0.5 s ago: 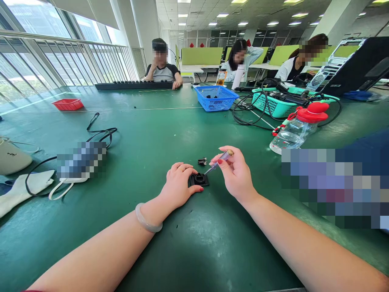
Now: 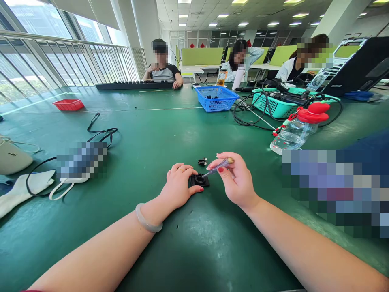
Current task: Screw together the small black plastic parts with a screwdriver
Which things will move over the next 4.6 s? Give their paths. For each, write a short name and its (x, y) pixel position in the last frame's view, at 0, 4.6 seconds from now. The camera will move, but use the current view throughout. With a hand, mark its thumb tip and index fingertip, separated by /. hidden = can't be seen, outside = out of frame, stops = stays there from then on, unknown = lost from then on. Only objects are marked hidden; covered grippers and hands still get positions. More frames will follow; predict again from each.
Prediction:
clear-handled screwdriver: (218, 167) (222, 157)
right hand: (220, 166)/(219, 158) (227, 147)/(230, 150)

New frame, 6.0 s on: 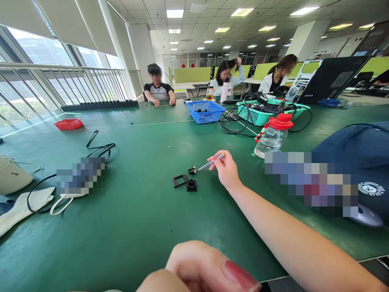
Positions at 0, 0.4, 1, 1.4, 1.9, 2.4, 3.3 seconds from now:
clear-handled screwdriver: (210, 163) (210, 162) (208, 166) (212, 165) (211, 174) stops
black square plastic housing: (192, 186) (192, 186) (191, 183) (188, 187) (185, 195) (184, 192) (172, 206)
small black plastic insert: (192, 171) (192, 171) (190, 177) (188, 181) (187, 185) (186, 182) (175, 197)

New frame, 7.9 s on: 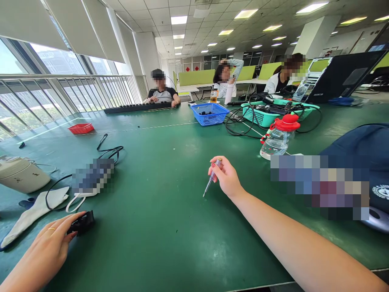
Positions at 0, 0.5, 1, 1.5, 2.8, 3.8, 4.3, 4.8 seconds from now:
clear-handled screwdriver: (211, 178) (212, 178) (216, 173) (219, 168) (218, 171) (216, 169) (213, 166) (214, 166)
black plastic housing with frame: (83, 222) (93, 222) (199, 186) stops
left hand: (71, 227)/(86, 212) (90, 226)/(96, 216) (198, 191)/(202, 188) (200, 196)/(198, 183) (200, 196)/(198, 187) stops
right hand: (210, 163)/(211, 164) (211, 162)/(212, 163) (207, 171)/(212, 170) (214, 161)/(217, 168) (212, 160)/(220, 168) (211, 162)/(219, 167) (214, 160)/(215, 160) (220, 156)/(219, 146)

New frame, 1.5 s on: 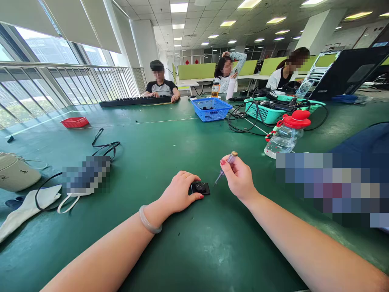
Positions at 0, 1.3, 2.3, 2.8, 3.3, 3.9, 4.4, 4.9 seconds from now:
right hand: (220, 160)/(221, 167) (218, 159)/(226, 167) (217, 161)/(224, 166) (220, 158)/(219, 158) (225, 155)/(225, 143) (224, 154)/(225, 144) (225, 155)/(226, 145) (223, 153)/(225, 141)

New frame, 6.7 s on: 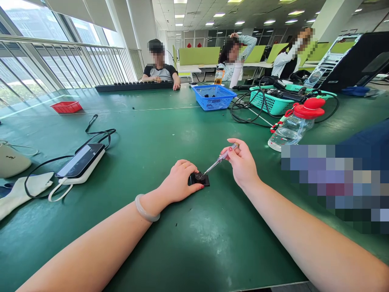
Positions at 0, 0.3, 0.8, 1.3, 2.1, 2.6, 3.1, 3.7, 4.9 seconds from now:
left hand: (202, 187)/(199, 178) (201, 184)/(198, 177) (197, 178)/(196, 171) (197, 179)/(197, 171) (198, 184)/(198, 176) (200, 190)/(202, 180) (201, 189)/(202, 181) (202, 189)/(200, 180) (197, 180)/(200, 168)
right hand: (227, 148)/(228, 142) (227, 147)/(230, 143) (222, 148)/(228, 150) (229, 151)/(233, 148) (225, 145)/(229, 142) (224, 145)/(226, 143) (222, 146)/(225, 148) (220, 150)/(225, 150) (224, 157)/(221, 152)

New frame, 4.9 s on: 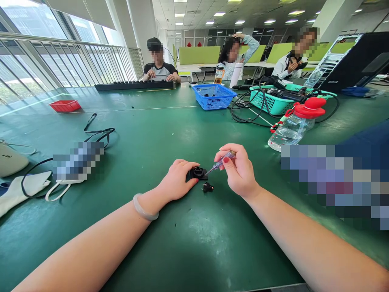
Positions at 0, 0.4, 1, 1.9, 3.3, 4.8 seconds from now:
clear-handled screwdriver: (221, 163) (225, 157) (226, 156) (217, 166) (229, 151) (230, 152)
black plastic housing with frame: (198, 173) (198, 173) (198, 173) (197, 172) (198, 171) (211, 206)
small black plastic insert: (207, 187) (207, 187) (207, 187) (207, 187) (207, 187) (219, 208)
left hand: (196, 179)/(200, 167) (197, 180)/(200, 167) (198, 181)/(199, 168) (198, 179)/(200, 169) (188, 166)/(191, 161) (225, 221)/(228, 195)
right hand: (224, 156)/(221, 151) (225, 151)/(228, 144) (233, 153)/(232, 145) (219, 166)/(214, 157) (237, 142)/(241, 137) (239, 142)/(242, 138)

